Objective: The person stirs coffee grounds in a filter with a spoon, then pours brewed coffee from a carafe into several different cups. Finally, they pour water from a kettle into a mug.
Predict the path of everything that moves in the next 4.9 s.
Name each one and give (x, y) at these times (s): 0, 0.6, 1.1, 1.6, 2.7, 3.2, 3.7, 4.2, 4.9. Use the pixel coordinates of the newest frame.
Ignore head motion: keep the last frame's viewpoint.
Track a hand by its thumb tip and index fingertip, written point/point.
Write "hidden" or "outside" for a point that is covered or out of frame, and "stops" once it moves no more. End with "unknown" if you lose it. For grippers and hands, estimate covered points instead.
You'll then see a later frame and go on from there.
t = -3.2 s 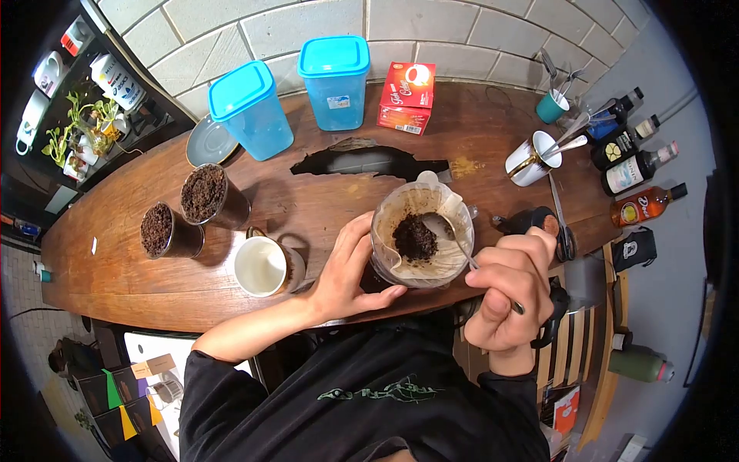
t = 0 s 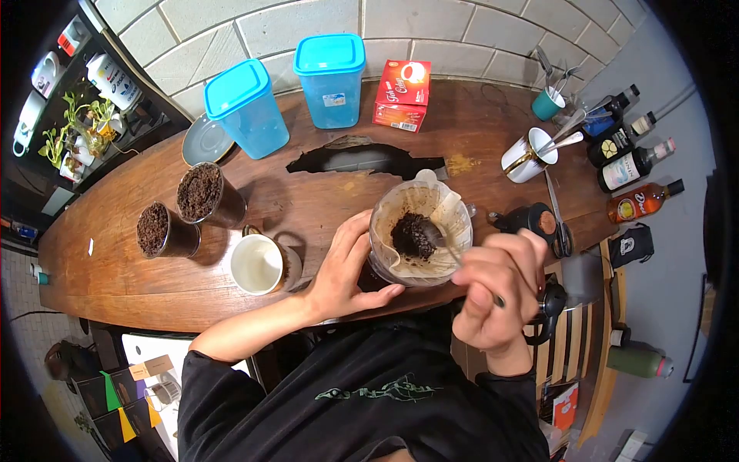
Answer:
metal spoon: (455, 259) (445, 255) (447, 257) (447, 286) (467, 255) (467, 252) (466, 246) (475, 253) (472, 266)
right hand: (461, 277)/(463, 272) (456, 270)/(455, 267) (454, 277)/(457, 270) (441, 321)/(450, 300) (479, 270)/(472, 269) (502, 251)/(490, 248) (501, 255)/(493, 247) (485, 262)/(500, 255) (479, 279)/(497, 271)

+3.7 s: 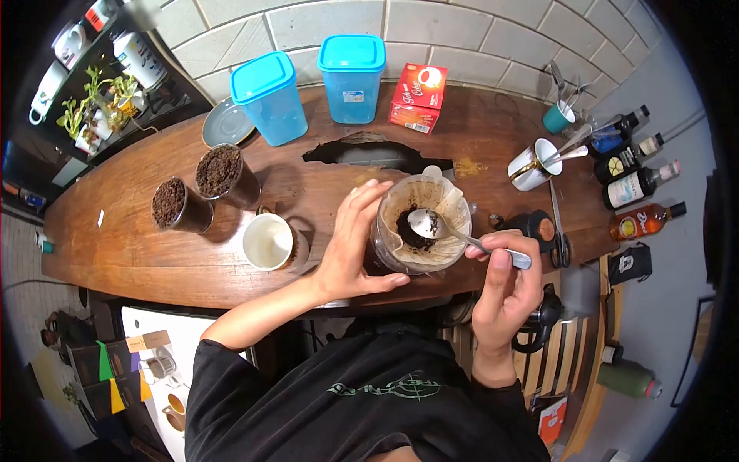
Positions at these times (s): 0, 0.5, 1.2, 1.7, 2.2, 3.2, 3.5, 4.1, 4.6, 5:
metal spoon: (464, 238) (471, 244) (467, 256) (441, 253) (418, 237) (444, 244) (439, 254) (444, 260) stops
black kettle lid with wooden knob: (543, 229) (543, 229) (543, 229) (543, 229) (543, 229) (543, 229) (543, 229) (543, 229) (544, 231) (571, 219)
left hand: (408, 275)/(386, 192) (417, 278)/(377, 197) (413, 275)/(364, 204) (417, 280)/(385, 209) (412, 274)/(379, 202) (416, 274)/(378, 200) (416, 269)/(380, 202) (416, 277)/(362, 206) (401, 282)/(339, 215) (371, 284)/(330, 222)
right hand: (495, 247)/(488, 240) (480, 252)/(494, 247) (473, 268)/(491, 261) (440, 279)/(455, 266) (429, 299)/(448, 265) (453, 271)/(469, 249) (443, 282)/(454, 263) (570, 262)/(576, 247) (552, 240)/(562, 227) (578, 227)/(588, 217)

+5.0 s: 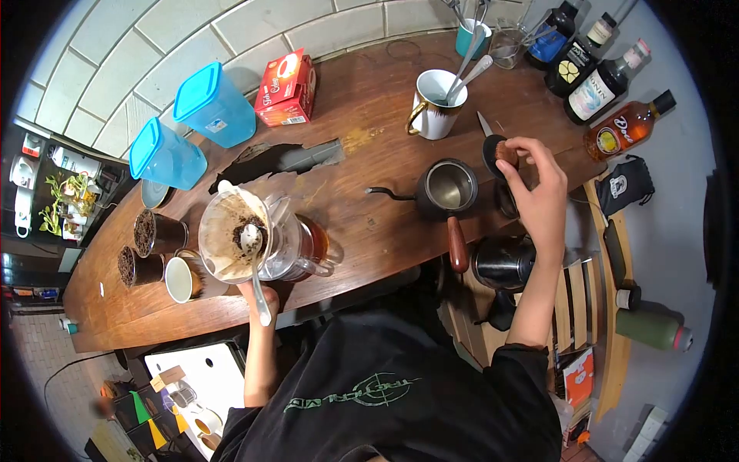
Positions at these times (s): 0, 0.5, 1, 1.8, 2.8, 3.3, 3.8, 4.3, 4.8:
metal spoon: (254, 273) (254, 273) (254, 273) (254, 273) (254, 273) (254, 273) (254, 273) (253, 271) (228, 243)
black kettle lid with wooden knob: (500, 155) (487, 169) (483, 168) (474, 166) (480, 163) (449, 184) stops
left hand: (263, 296)/(237, 243) (266, 289)/(251, 250) (272, 295)/(248, 236) (260, 293)/(217, 242) (260, 295)/(219, 239) (257, 298)/(221, 236) (265, 296)/(228, 235) (281, 271)/(244, 233) (283, 271)/(240, 236)
right hand: (505, 164)/(516, 146) (487, 175)/(490, 161) (458, 180)/(452, 189) (517, 162)/(517, 154) (491, 177)/(494, 151) (451, 198)/(454, 173) (427, 227)/(438, 233) (268, 304)/(252, 280) (248, 272)/(239, 262)

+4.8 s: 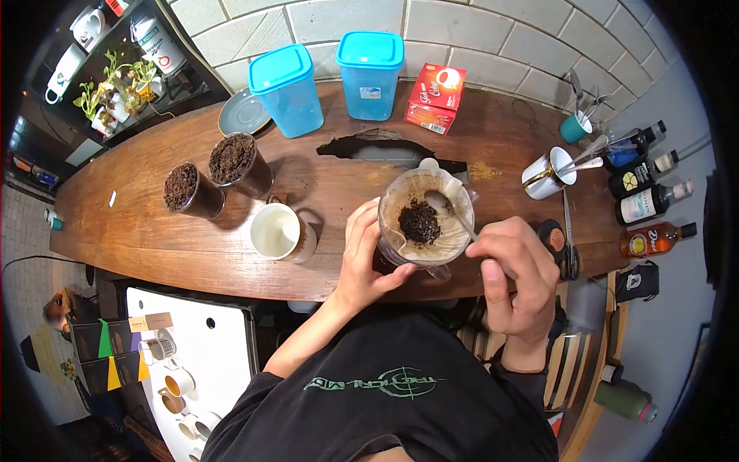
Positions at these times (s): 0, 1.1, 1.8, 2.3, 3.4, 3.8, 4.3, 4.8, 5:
metal spoon: (464, 225) (465, 235) (475, 227) (468, 218) (478, 230) (464, 303) (329, 378) (230, 372) (215, 370)
clear coffee dripper with paper filter: (426, 216) (426, 216) (426, 216) (426, 216) (430, 232) (405, 319) (286, 391) (215, 389) (205, 385)
glass coffee carafe: (410, 266) (410, 266) (410, 266) (410, 266) (420, 271) (389, 315) (308, 375) (259, 377) (247, 375)
left hand: (416, 264)/(393, 214) (414, 265)/(393, 215) (416, 266)/(391, 214) (418, 271)/(369, 201) (424, 271)/(391, 221) (403, 339)/(367, 301) (302, 401)/(260, 377) (235, 396)/(209, 383) (219, 392)/(200, 383)
right hand: (482, 259)/(481, 248) (483, 243)/(478, 245) (510, 225)/(499, 208) (480, 265)/(478, 252) (450, 280)/(439, 281) (430, 340)/(418, 325) (324, 391)/(318, 381) (243, 383)/(247, 384) (230, 379)/(239, 380)

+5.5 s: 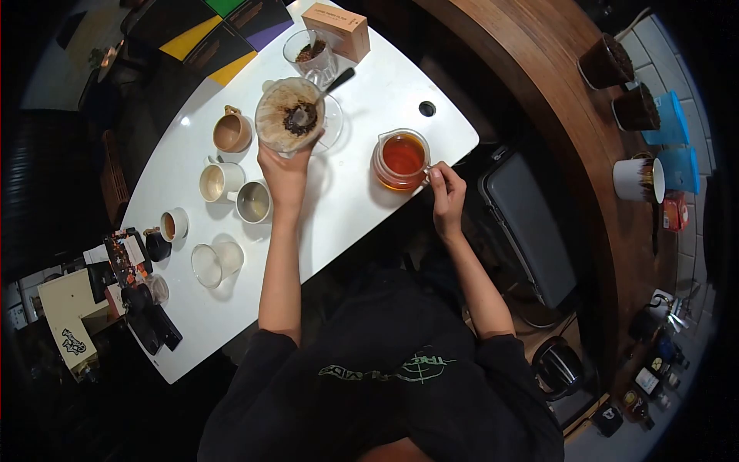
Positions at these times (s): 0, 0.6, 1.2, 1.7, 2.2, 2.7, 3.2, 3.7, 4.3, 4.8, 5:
metal spoon: (321, 97) (283, 84) stops
clear coffee dripper with paper filter: (292, 115) (264, 105) stops
glass coffee carafe: (401, 161) (403, 156) (403, 157) (400, 158) (399, 157) (433, 179) (486, 232) (491, 251) (501, 255) (500, 257) (500, 262)
white mug with grey interior: (255, 202) (255, 202) (255, 202) (261, 202) (263, 201) (313, 200) (410, 220) (422, 232) stops
left hand: (321, 132)/(289, 113) (292, 116)/(262, 107) (295, 114)/(264, 105) (279, 196)/(225, 193) (288, 207)/(231, 211) (336, 216)/(286, 187) (425, 252)/(396, 193) (439, 270)/(416, 210) (441, 267)/(415, 207) (437, 271)/(411, 209) (436, 266)/(408, 206)
right hand: (434, 168)/(432, 182) (438, 163)/(434, 179) (437, 161)/(434, 179) (434, 148)/(428, 167) (433, 146)/(429, 167) (469, 166)/(475, 193) (519, 224)/(539, 253) (517, 252)/(547, 277) (528, 256)/(559, 283) (528, 257)/(558, 284) (526, 263)/(557, 290)

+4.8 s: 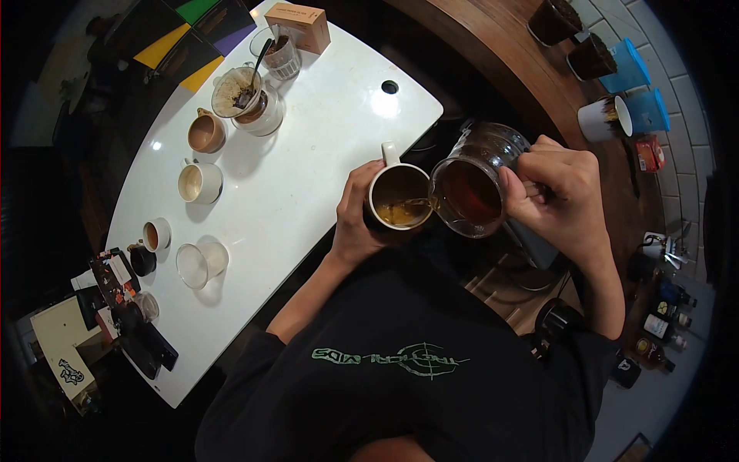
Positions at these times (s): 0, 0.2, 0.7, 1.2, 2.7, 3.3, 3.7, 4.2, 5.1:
glass coffee carafe: (477, 182) (477, 185) (476, 184) (475, 176) (471, 177) (430, 164) (436, 145) (478, 156) (481, 168)
white mug with grey interior: (401, 198) (399, 197) (400, 200) (399, 200) (406, 205) (374, 205) (330, 176) (325, 150) (330, 139)
left hand: (420, 227)/(384, 166) (418, 223)/(380, 164) (419, 225)/(381, 167) (416, 225)/(380, 166) (426, 232)/(391, 172) (396, 227)/(349, 175) (359, 195)/(313, 157) (350, 166)/(308, 135) (344, 176)/(290, 143)
right hand: (504, 176)/(540, 196) (503, 180)/(541, 201) (498, 183)/(533, 200) (495, 174)/(522, 187) (479, 188)/(512, 202) (459, 132)/(490, 156) (473, 113)/(480, 139) (515, 138)/(516, 161) (519, 149)/(519, 172)

